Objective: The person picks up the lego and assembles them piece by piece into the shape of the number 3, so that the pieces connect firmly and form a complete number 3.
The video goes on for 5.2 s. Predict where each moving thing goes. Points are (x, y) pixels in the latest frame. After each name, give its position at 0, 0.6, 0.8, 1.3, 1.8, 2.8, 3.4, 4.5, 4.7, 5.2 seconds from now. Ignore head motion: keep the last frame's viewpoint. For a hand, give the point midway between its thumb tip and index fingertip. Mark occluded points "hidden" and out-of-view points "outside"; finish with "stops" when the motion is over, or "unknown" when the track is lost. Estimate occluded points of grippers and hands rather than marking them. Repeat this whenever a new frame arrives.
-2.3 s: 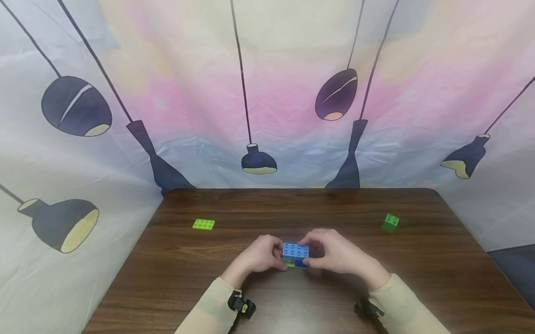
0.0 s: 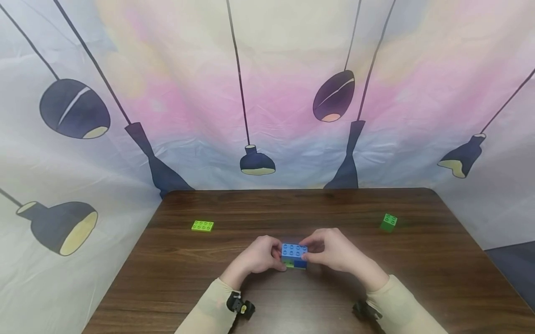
right hand: (295, 254) (295, 254) (295, 254) (295, 254) (295, 254) (295, 254) (295, 253) (308, 244) (312, 241) (324, 232)

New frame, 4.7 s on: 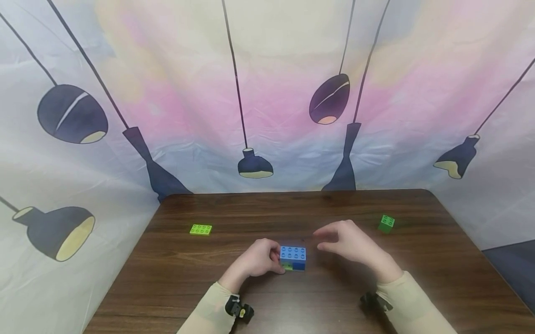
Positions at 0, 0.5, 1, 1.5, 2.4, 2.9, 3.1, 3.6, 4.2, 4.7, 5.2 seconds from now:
left hand: (276, 268) (276, 268) (276, 269) (276, 269) (277, 264) (279, 257) stops
right hand: (310, 243) (322, 233) (334, 227) (341, 223) (353, 217) (379, 216) (382, 218) (381, 223) (381, 225) stops

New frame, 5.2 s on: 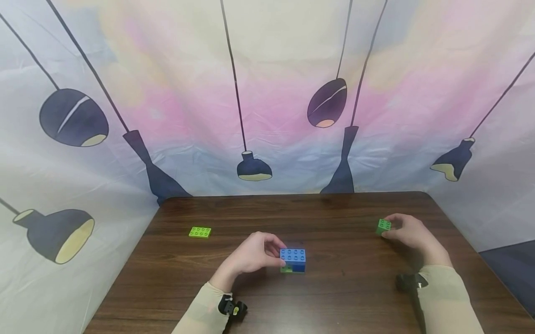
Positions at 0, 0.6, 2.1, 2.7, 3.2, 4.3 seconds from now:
green square lego brick: (383, 227) (369, 225) (314, 236) (313, 238) (307, 242) (301, 248)
right hand: (379, 229) (363, 226) (310, 237) (308, 239) (302, 245) (296, 251)

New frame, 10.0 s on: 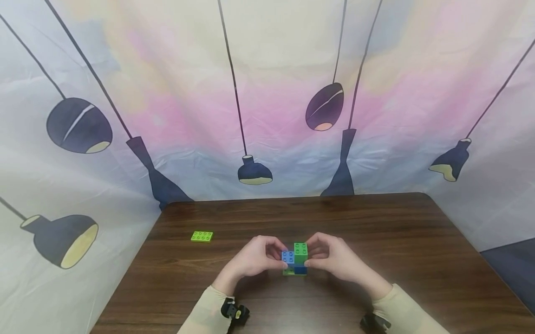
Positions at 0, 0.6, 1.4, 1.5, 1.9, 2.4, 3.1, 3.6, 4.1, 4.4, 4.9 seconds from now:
flat lime lego plate: (202, 237) (202, 237) (202, 237) (202, 237) (202, 237) (203, 237) (203, 237) (204, 237) (206, 237) (209, 236) (218, 233)
left hand: (281, 261) (281, 261) (250, 258) (241, 253) (209, 235) (199, 234) (199, 239) (199, 239) (201, 238) (204, 236) (213, 233)

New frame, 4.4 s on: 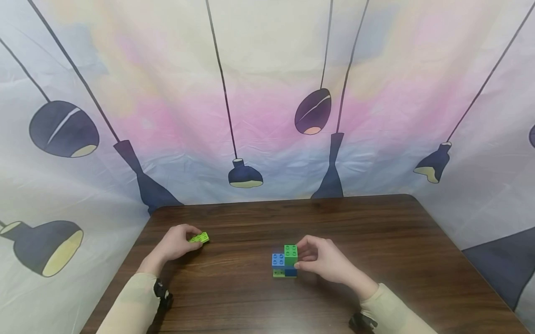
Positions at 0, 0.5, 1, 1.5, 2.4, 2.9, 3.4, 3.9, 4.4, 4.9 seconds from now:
flat lime lego plate: (199, 239) (208, 237) (218, 237) (232, 237) (254, 237) (262, 238) (270, 242) (275, 245) (279, 248) (282, 248)
left hand: (194, 240) (204, 237) (214, 236) (229, 238) (252, 239) (261, 239) (270, 243) (276, 247) (280, 251) (281, 252)

